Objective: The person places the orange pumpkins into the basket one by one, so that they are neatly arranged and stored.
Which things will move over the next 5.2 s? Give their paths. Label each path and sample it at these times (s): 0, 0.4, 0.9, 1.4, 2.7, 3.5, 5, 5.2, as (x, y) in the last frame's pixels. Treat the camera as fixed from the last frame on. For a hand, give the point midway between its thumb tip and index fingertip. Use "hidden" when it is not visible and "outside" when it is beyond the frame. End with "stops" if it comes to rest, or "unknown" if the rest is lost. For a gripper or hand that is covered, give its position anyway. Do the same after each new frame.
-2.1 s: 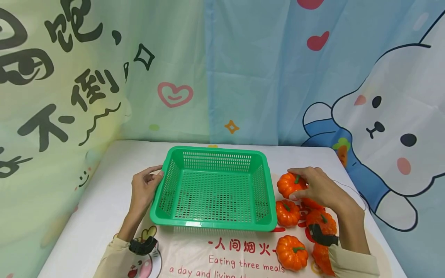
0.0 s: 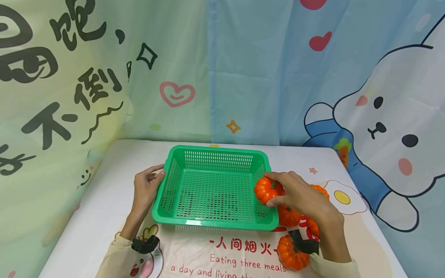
small orange pumpkin: (268, 191) (263, 193) (257, 194) (249, 197) (232, 203) (218, 204) (202, 206) (199, 205)
right hand: (268, 188) (263, 190) (257, 190) (249, 193) (233, 200) (219, 200) (204, 203) (202, 203)

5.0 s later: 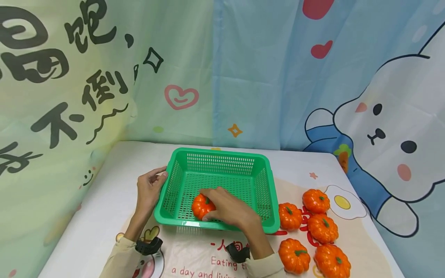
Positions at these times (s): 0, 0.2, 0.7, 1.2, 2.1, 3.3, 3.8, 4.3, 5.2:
small orange pumpkin: (204, 207) (202, 207) (196, 207) (192, 207) (187, 208) stops
right hand: (206, 205) (204, 205) (199, 206) (194, 206) (191, 209) (188, 203) (195, 199) (209, 192) (245, 185)

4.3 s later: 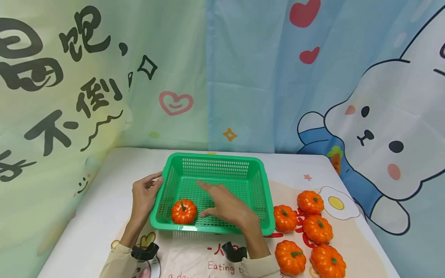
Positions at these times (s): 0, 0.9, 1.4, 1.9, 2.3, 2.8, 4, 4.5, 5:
right hand: (205, 196) (240, 187) (267, 185) (291, 186) (304, 186) (312, 192) (318, 197) (315, 196) (314, 198)

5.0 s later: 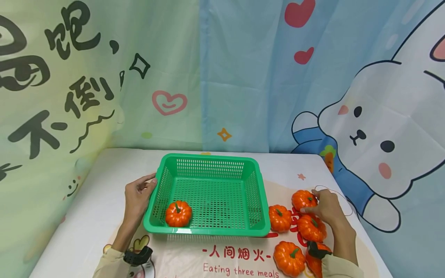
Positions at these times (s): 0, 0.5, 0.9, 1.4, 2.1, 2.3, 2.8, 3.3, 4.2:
small orange pumpkin: (305, 202) (304, 201) (305, 201) (305, 201) (305, 200) (304, 199) (302, 202) (298, 200) (291, 199)
right hand: (309, 198) (309, 198) (309, 197) (308, 197) (308, 197) (308, 197) (305, 198) (302, 198) (296, 196)

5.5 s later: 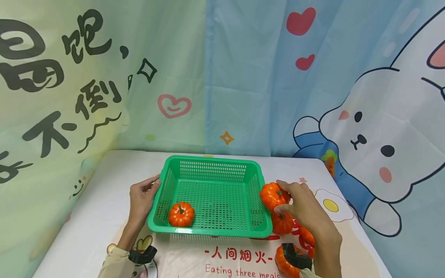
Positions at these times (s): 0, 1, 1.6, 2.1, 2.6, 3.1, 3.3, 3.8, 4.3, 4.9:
small orange pumpkin: (275, 197) (259, 194) (245, 195) (235, 193) (225, 192) (217, 190) (213, 188) (208, 186) (204, 185) (199, 184)
right hand: (278, 194) (263, 191) (248, 192) (239, 192) (228, 192) (221, 192) (218, 190) (213, 188) (208, 186) (204, 187)

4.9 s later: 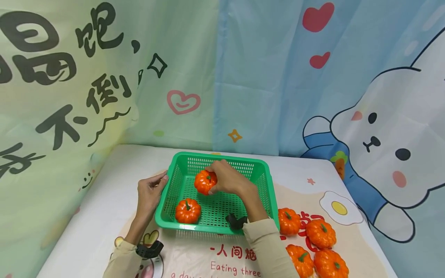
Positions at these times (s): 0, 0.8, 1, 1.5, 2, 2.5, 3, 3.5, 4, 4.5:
small orange pumpkin: (207, 182) (200, 182) (199, 183) (197, 183) (195, 185) stops
right hand: (212, 185) (206, 184) (204, 184) (202, 185) (201, 186) (200, 187) (199, 187) (199, 186) (199, 185) (204, 184)

